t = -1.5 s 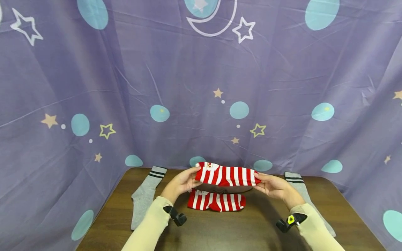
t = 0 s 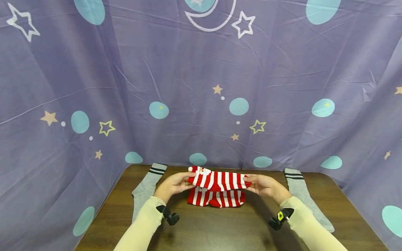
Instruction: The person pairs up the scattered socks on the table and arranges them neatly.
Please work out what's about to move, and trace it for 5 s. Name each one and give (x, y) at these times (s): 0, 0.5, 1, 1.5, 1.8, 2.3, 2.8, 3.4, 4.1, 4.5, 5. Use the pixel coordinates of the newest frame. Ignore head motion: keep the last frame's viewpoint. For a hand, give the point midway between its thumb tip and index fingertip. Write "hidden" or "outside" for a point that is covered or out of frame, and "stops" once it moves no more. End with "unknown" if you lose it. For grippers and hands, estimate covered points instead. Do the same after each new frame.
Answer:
red and white striped sock: (219, 181) (217, 183) (217, 189) (218, 192) (218, 194) stops
left hand: (192, 175) (190, 178) (189, 184) (189, 188) stops
right hand: (239, 178) (237, 180) (236, 184) (238, 187) (238, 189) (237, 190) (235, 191) (236, 194) stops

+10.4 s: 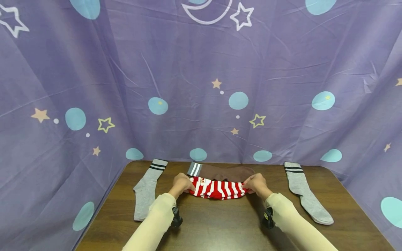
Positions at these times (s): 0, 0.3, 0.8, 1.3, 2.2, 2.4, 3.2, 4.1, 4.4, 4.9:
left hand: (188, 189) (188, 188) (187, 190) (187, 190) (188, 189) (188, 187) (158, 172) (123, 185) (123, 188) (128, 190)
right hand: (239, 187) (240, 187) (240, 188) (239, 189) (239, 187) (238, 183) (195, 172) (166, 190) (161, 196) (155, 201)

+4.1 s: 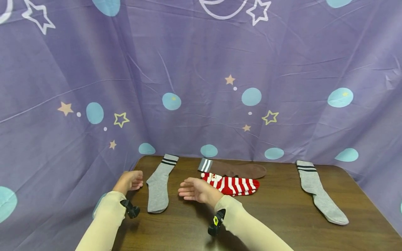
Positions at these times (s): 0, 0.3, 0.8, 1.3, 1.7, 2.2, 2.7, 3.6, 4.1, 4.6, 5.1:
gray sock with black stripes: (158, 182) (158, 182) (158, 182) (161, 182) (161, 182) (162, 182) (162, 182) (169, 180) (170, 182) (173, 182) (174, 183)
left hand: (137, 178) (137, 181) (142, 182) (146, 183) (147, 183) (149, 184) (149, 184) (158, 184) (159, 184) (161, 179) (163, 178)
right hand: (178, 184) (173, 189) (168, 194) (165, 198) (164, 200) (166, 198) (164, 204) (171, 186) (173, 193) (180, 195) (182, 195)

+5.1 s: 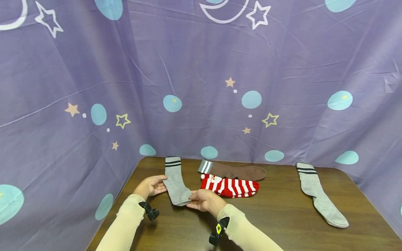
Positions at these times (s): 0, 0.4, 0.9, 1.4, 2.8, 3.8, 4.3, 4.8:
gray sock with black stripes: (175, 183) (175, 183) (176, 180) (179, 181) (185, 174) (186, 177) (188, 176) (191, 173)
left hand: (163, 179) (162, 175) (162, 172) (165, 177) (174, 174) (175, 169) (173, 166) (171, 163)
right hand: (183, 196) (183, 197) (188, 189) (192, 185) (196, 173) (200, 181) (203, 179) (206, 176)

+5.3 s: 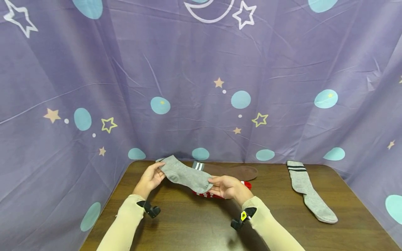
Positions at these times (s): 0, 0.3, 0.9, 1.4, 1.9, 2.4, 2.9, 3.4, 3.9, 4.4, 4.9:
gray sock with black stripes: (183, 175) (184, 176) (189, 178) (194, 183) (198, 185) (200, 189) (202, 185) (204, 188) (206, 193) (212, 199) (217, 205)
left hand: (160, 163) (158, 162) (159, 166) (163, 171) (162, 175) (163, 176) (164, 174) (166, 176) (169, 180) (173, 187) (178, 196)
right hand: (203, 179) (206, 180) (213, 180) (218, 178) (223, 179) (228, 181) (234, 182) (237, 184) (239, 186) (241, 188) (246, 191)

